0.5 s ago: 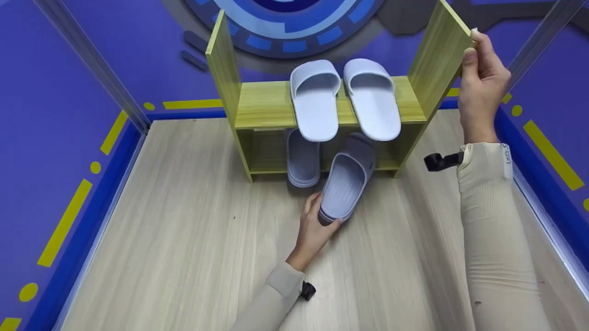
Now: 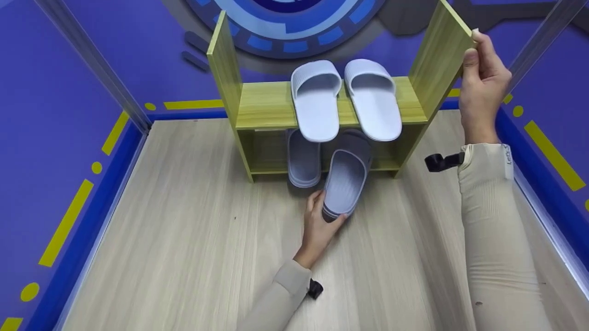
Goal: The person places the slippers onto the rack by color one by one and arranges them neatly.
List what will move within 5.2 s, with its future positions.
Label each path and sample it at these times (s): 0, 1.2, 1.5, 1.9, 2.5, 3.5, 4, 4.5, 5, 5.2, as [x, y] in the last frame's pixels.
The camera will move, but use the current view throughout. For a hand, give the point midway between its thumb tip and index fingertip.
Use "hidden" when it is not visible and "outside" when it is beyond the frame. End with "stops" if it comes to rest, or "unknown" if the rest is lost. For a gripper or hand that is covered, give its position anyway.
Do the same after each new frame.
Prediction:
gray slipper: [347, 176] [346, 168] [346, 166] [345, 164] [345, 160] [345, 154] stops
left hand: [340, 205] [341, 198] [342, 197] [344, 193] [345, 188] [345, 182] [345, 178] stops

